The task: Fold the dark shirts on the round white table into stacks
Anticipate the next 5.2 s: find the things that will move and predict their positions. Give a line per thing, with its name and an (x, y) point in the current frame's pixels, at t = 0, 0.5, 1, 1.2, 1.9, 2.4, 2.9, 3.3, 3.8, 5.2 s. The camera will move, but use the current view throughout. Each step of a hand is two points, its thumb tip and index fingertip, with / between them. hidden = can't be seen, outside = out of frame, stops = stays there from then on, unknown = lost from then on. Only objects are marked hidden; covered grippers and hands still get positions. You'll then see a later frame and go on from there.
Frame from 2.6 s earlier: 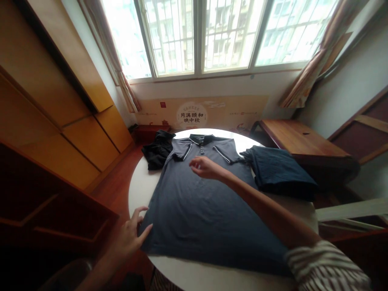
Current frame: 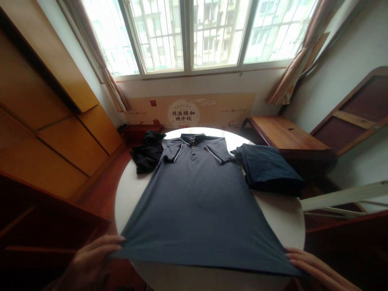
dark gray polo shirt: (199, 206) (200, 197) (201, 185) (199, 169) (198, 168) (195, 166) (193, 190) (195, 191) (195, 191) (203, 189)

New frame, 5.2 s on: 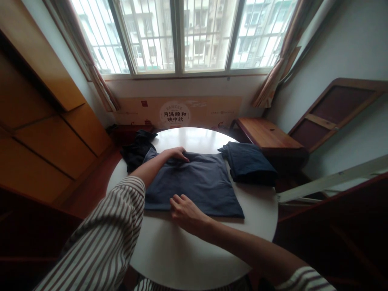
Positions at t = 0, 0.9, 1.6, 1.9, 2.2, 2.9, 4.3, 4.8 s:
dark gray polo shirt: (193, 184) (185, 186) (194, 197) (192, 188) (194, 187) (191, 183) (189, 186) (191, 186)
left hand: (188, 162)/(186, 158) (181, 145)/(180, 139) unknown
right hand: (174, 215)/(176, 217) (203, 199)/(204, 199) (237, 160)/(239, 152) (218, 175)/(227, 163) (217, 193)/(224, 172) (205, 206)/(195, 198) (224, 221)/(209, 209) (202, 182)/(200, 172)

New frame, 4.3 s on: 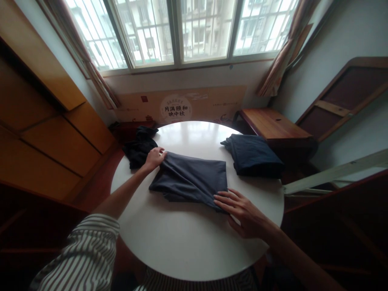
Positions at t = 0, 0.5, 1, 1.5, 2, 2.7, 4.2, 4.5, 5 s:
left hand: (171, 152)/(169, 152) (183, 198)/(188, 180) (152, 190)/(159, 185) (150, 177)/(152, 177) (174, 157)/(173, 155) (159, 201)/(166, 198) (182, 195)/(181, 178) (173, 189)/(175, 179) (186, 172)/(186, 162)
right hand: (227, 214)/(212, 202) (205, 176)/(202, 166) (170, 158)/(173, 155) (180, 155)/(185, 152) (216, 163)/(218, 159) (239, 193)/(222, 193) (197, 169)/(197, 159) (196, 176)/(195, 165) (186, 237)/(181, 205)

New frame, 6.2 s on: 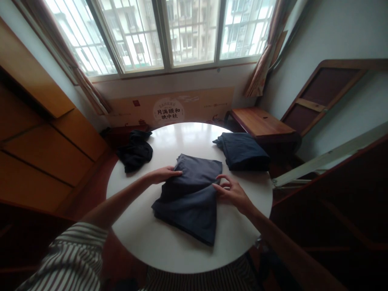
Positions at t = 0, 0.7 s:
left hand: (183, 171)/(182, 176) (174, 174)/(175, 174)
right hand: (212, 184)/(214, 178) (201, 181)/(209, 183)

